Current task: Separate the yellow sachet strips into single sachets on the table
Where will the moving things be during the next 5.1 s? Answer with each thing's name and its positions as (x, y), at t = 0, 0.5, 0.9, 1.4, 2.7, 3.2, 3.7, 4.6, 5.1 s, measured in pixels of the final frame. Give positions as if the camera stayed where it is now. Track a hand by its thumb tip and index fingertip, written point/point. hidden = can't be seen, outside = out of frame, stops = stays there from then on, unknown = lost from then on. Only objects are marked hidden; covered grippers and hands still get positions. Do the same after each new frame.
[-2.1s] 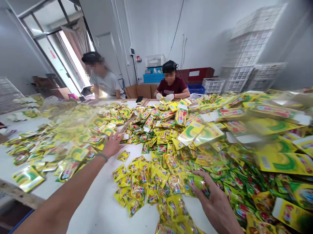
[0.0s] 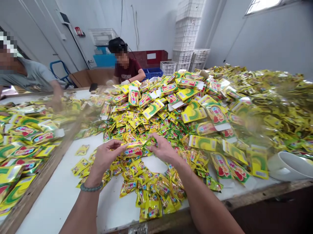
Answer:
yellow-green snack carton: (133, 150) (137, 152) (139, 150) (140, 155) (136, 159) hidden hidden hidden hidden
bunch of small green and yellow sachets: (149, 142) (154, 138) (152, 140) (147, 142) hidden hidden hidden hidden hidden
bunch of small yellow sachets: hidden hidden hidden hidden hidden hidden hidden (162, 132) (157, 136)
left hand: (127, 146)/(124, 143) (140, 149)/(140, 148) (140, 149)/(140, 149) (141, 149)/(142, 149) (142, 151)/(141, 148) (82, 128)/(69, 127) (147, 147)/(142, 143) (137, 142)/(132, 135) (139, 141)/(139, 139)
right hand: (149, 146)/(148, 141) (152, 139)/(153, 134) (151, 141)/(152, 137) (147, 140)/(150, 137) (141, 143)/(144, 150) (151, 137)/(152, 129) (152, 140)/(152, 133) (160, 131)/(162, 129) (156, 134)/(156, 138)

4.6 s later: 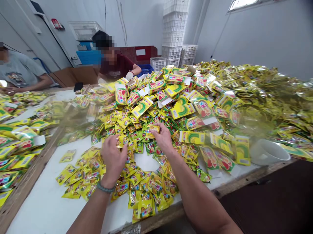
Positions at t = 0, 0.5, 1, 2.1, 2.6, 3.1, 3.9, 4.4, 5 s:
yellow-green snack carton: (192, 137) (192, 137) (192, 137) (192, 137) (186, 138) (118, 141) (133, 154) (131, 158) (131, 154)
bunch of small yellow sachets: (153, 130) (148, 134) (134, 143) (133, 144) (134, 151) (123, 140) (143, 141) (140, 141) hidden
left hand: (127, 142)/(121, 136) (129, 141)/(129, 139) (130, 142)/(129, 141) (134, 143)/(129, 144) (139, 147)/(137, 150) (120, 138)/(129, 137) (138, 160)/(135, 145) (138, 160)/(137, 147) (139, 155)/(137, 147)
right hand: (150, 129)/(153, 126) (146, 133)/(147, 136) (136, 139)/(138, 140) (132, 142)/(141, 144) (192, 145)/(194, 139) (125, 155)/(118, 146) (141, 144)/(139, 140) (134, 144)/(139, 138) (134, 145)/(136, 144)

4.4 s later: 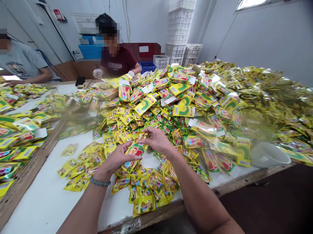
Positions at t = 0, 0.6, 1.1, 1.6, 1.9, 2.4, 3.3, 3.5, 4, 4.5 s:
yellow-green snack carton: (133, 155) (132, 151) (132, 151) (73, 153) (29, 154) stops
yellow-green snack carton: (145, 104) (145, 104) (145, 104) (145, 104) (145, 104) (145, 104) (145, 104) (147, 102) (142, 131) hidden
small green sachets: hidden hidden hidden hidden hidden (143, 132) (148, 130) (152, 128) (162, 121) (145, 135)
right hand: (136, 140)/(141, 135) (136, 142)/(138, 141) (128, 145)/(139, 154) (148, 132)/(149, 124) (145, 134)/(145, 131) (141, 131)/(146, 133) (144, 128)/(148, 133) (149, 125)/(154, 131) (157, 119)/(157, 123) (144, 135)/(143, 134)

